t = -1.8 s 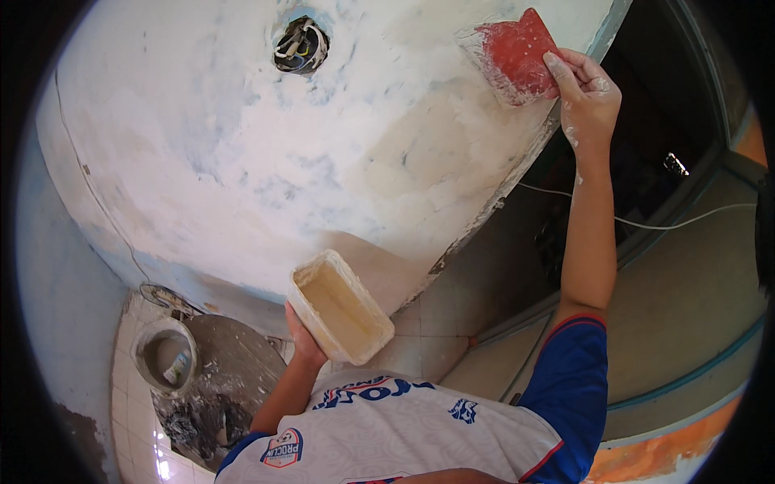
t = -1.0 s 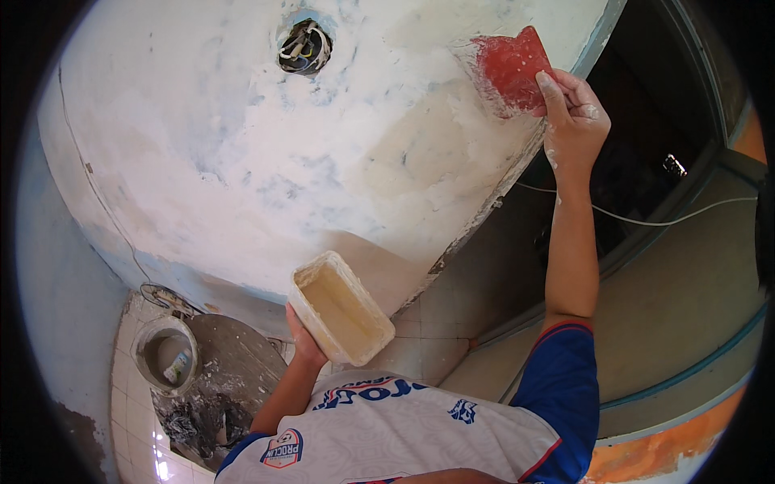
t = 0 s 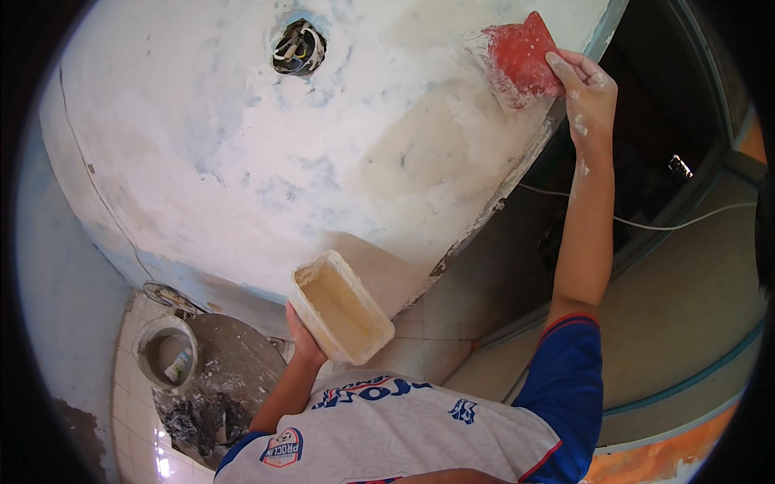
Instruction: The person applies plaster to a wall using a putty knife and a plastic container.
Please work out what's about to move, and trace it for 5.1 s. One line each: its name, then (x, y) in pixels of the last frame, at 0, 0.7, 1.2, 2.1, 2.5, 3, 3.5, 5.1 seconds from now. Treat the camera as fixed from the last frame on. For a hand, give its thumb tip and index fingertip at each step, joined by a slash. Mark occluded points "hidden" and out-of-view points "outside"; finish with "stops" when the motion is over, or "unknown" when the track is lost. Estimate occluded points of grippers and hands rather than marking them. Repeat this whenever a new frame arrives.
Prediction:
red plastic putty knife: (518, 58) (538, 40) (510, 43) (582, 34) (538, 31) (501, 39) (555, 31) (533, 56)
rectangular plastic plaster container: (340, 307) (348, 304) (354, 302) (362, 304) (359, 305) (342, 314) (335, 313) hidden
right hand: (557, 55)/(555, 49) (567, 41)/(564, 36) (552, 34)/(547, 27) (604, 42)/(600, 34) (567, 43)/(567, 36) (548, 40)/(553, 35) (575, 42)/(580, 36) (561, 53)/(561, 50)

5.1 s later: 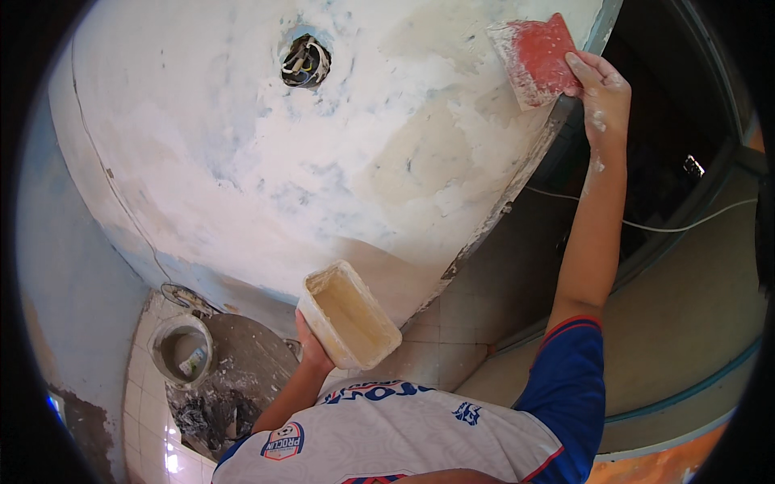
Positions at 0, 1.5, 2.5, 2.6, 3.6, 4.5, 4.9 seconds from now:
red plastic putty knife: (536, 59) (511, 40) (518, 35) (503, 46) (540, 39) (536, 72) (515, 81)
right hand: (564, 55)/(564, 51) (544, 22)/(540, 18) (552, 37)/(551, 30) (535, 43)/(534, 36) (568, 48)/(568, 42) (566, 75)/(565, 71) (545, 87)/(543, 85)

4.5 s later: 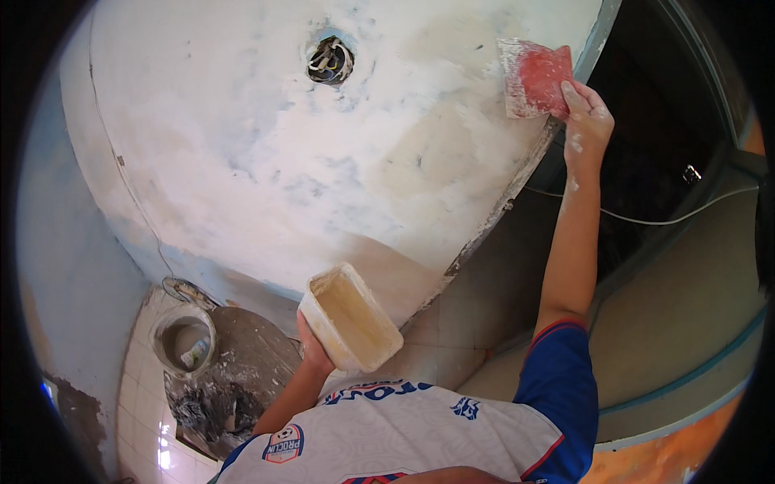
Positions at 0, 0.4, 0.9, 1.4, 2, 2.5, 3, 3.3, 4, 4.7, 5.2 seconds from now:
red plastic putty knife: (536, 80) (517, 87) (524, 116) (436, 305) (425, 272) (473, 272) (442, 309) (439, 301) (427, 271) (524, 112) (529, 83)
rectangular plastic plaster container: (350, 317) (350, 317) (353, 311) (358, 299) (383, 300) (386, 300) (382, 302) (379, 309) (384, 317) (375, 312) (345, 312)
left hand: (299, 311)/(332, 293) (297, 309)/(331, 293) (305, 302)/(339, 284) (305, 295)/(340, 279) (325, 283)/(363, 271) (331, 290)/(367, 277) (328, 293)/(359, 282) (329, 304)/(354, 291) (329, 317)/(354, 302) (323, 314)/(355, 297) (294, 320)/(320, 301)
right hand: (563, 82)/(563, 79) (544, 93)/(543, 92) (546, 130)/(545, 126) (469, 311)/(469, 308) (449, 268)/(449, 263) (497, 276)/(498, 269) (463, 310)/(454, 303) (459, 307)/(446, 300) (450, 281)/(435, 277) (555, 128)/(555, 119) (560, 82)/(558, 76)

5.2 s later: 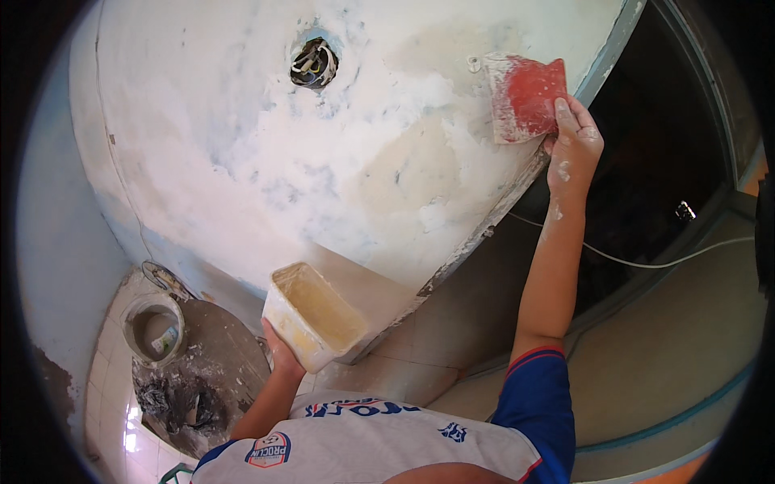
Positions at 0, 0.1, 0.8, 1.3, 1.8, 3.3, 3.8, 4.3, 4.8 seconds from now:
red plastic putty knife: (527, 98) (530, 95) (529, 76) (548, 68) (522, 84) (524, 56) (526, 58) (523, 69) (515, 68)
rectangular plastic plaster container: (315, 316) (311, 320) (312, 333) (312, 333) (310, 328) (312, 327) stops
left hand: (263, 319)/(291, 302) (260, 323)/(287, 305) (261, 334)/(288, 317) (260, 331)/(289, 316) (259, 323)/(290, 310) (262, 320)/(293, 307) stops
right hand: (559, 100)/(557, 93) (561, 99)/(559, 93) (563, 72)/(563, 65) (574, 72)/(575, 65) (563, 80)/(564, 71) (560, 42)/(556, 33) (558, 53)/(558, 45) (552, 62)/(550, 58) (556, 64)/(555, 61)

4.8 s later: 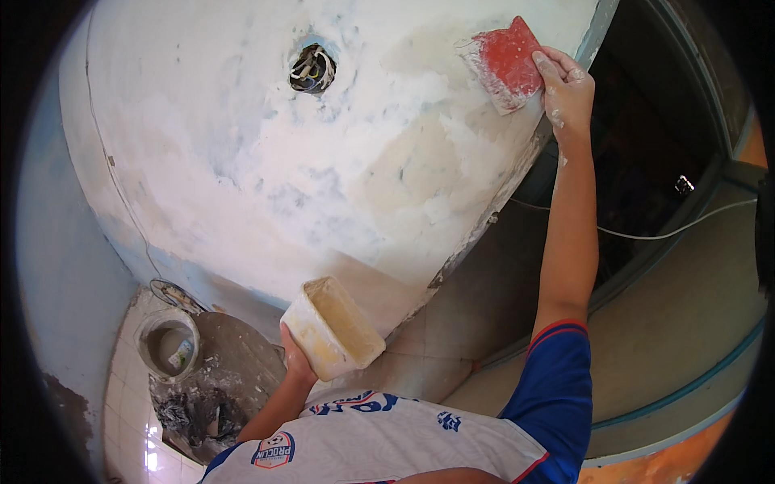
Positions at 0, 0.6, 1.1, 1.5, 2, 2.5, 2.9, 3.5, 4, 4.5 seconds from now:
red plastic putty knife: (506, 62) (516, 66) (503, 74) (523, 74) (516, 73) (508, 78) (517, 76) (511, 79) (520, 81) (510, 74)
right hand: (545, 56)/(543, 52) (547, 60)/(545, 56) (538, 64)/(536, 63) (550, 66)/(546, 63) (548, 67)/(545, 63) (543, 69)/(541, 67) (549, 68)/(545, 65) (543, 71)/(540, 69) (551, 71)/(547, 68) (543, 67)/(542, 64)

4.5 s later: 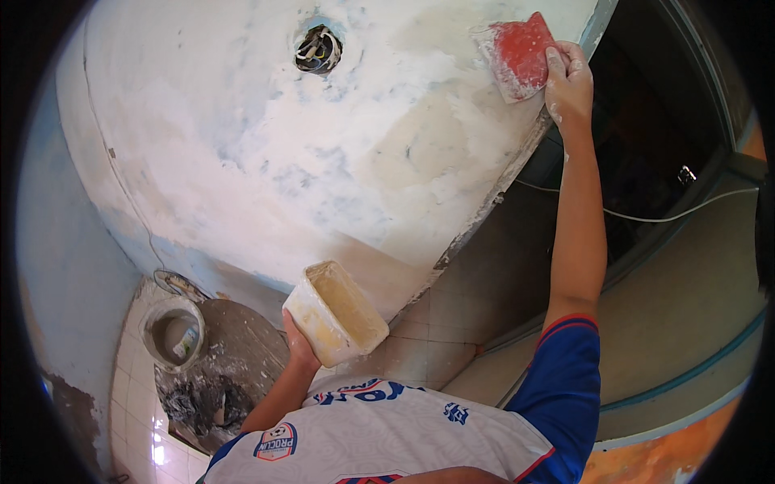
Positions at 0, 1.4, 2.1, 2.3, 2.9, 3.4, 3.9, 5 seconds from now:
red plastic putty knife: (517, 56) (545, 43) (525, 57) (521, 58) (530, 54) (501, 60) (505, 54) (476, 175)
right hand: (550, 50)/(549, 47) (571, 51)/(574, 45) (554, 55)/(552, 50) (553, 55)/(550, 51) (559, 53)/(557, 49) (538, 52)/(538, 46) (539, 50)/(538, 44) (524, 185)/(527, 171)

